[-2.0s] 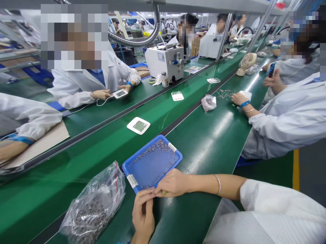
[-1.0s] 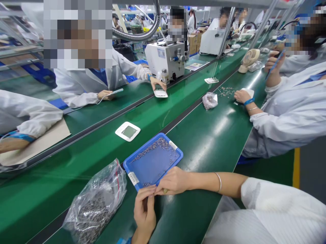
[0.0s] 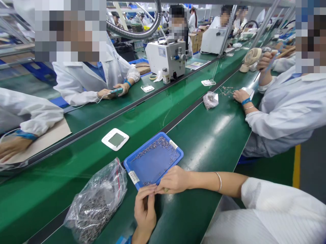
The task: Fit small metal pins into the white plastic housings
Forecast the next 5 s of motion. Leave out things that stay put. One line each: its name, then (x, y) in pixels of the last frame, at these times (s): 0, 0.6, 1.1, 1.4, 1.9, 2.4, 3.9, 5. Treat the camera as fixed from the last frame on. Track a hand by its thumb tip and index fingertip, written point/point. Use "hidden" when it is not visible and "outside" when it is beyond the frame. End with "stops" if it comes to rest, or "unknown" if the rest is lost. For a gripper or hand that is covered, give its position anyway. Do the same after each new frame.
left hand: (152, 192)/(154, 192) (151, 193)/(154, 192) (150, 193)/(154, 192) (151, 192)/(154, 192) (150, 192)/(147, 190) (150, 192)/(148, 190) stops

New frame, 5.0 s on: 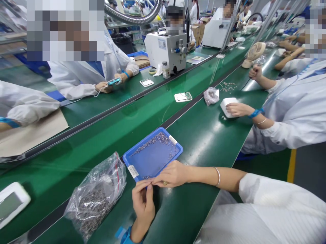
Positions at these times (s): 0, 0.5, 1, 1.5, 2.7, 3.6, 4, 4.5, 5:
white plastic housing: (230, 107) (230, 107) (230, 107) (230, 107) (230, 107) (230, 107) (230, 107) (204, 147) (173, 196)
yellow-handled screwdriver: (165, 182) hidden hidden hidden hidden hidden (207, 145) (212, 153) (189, 192)
left hand: (150, 185)/(149, 184) (150, 185)/(149, 184) (149, 185)/(149, 183) (149, 185)/(149, 183) (149, 185)/(150, 182) (154, 182)/(154, 176) (160, 182)/(158, 177) (180, 195)/(184, 188) (184, 197)/(173, 173)
right hand: (156, 185)/(152, 182) (156, 186)/(153, 181) (155, 187)/(154, 180) (155, 186)/(152, 181) (154, 186)/(153, 181) (160, 179)/(160, 173) (199, 145)/(201, 139) (203, 152)/(205, 148) (178, 197)/(180, 190)

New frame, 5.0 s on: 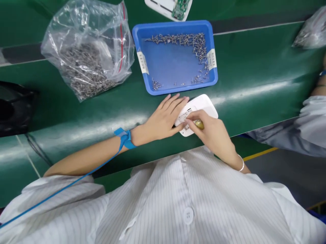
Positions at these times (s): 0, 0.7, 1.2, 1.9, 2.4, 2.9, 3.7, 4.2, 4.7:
white plastic housing: (197, 115) (194, 115) (193, 116) (193, 116) (192, 116) (190, 118) (185, 120) (189, 116) (191, 121)
yellow-handled screwdriver: (199, 124) (188, 125) (188, 125) (188, 125) (190, 121) (192, 130) (179, 114) (177, 119) (194, 127)
right hand: (185, 121)/(188, 118) (185, 120)/(185, 120) (182, 119)/(186, 119) (183, 120)/(187, 121) (182, 119)/(187, 119) (221, 112)/(195, 111) (164, 99)/(172, 112) (194, 134)/(191, 140) (179, 169)/(199, 156)

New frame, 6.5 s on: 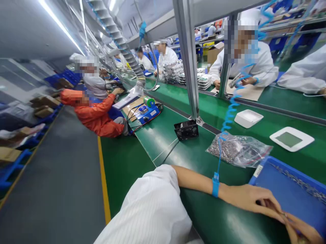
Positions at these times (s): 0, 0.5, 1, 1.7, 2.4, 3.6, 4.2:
left hand: (284, 224)/(279, 216) (287, 228)/(282, 221) (277, 218)/(280, 215) (272, 205)/(273, 208) (272, 206)/(274, 210) (269, 207)/(270, 209) (267, 209)/(260, 206)

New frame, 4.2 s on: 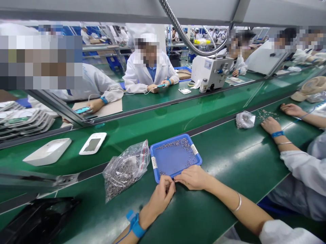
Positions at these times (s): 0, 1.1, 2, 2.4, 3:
left hand: (173, 183)/(171, 184) (173, 181)/(169, 178) stops

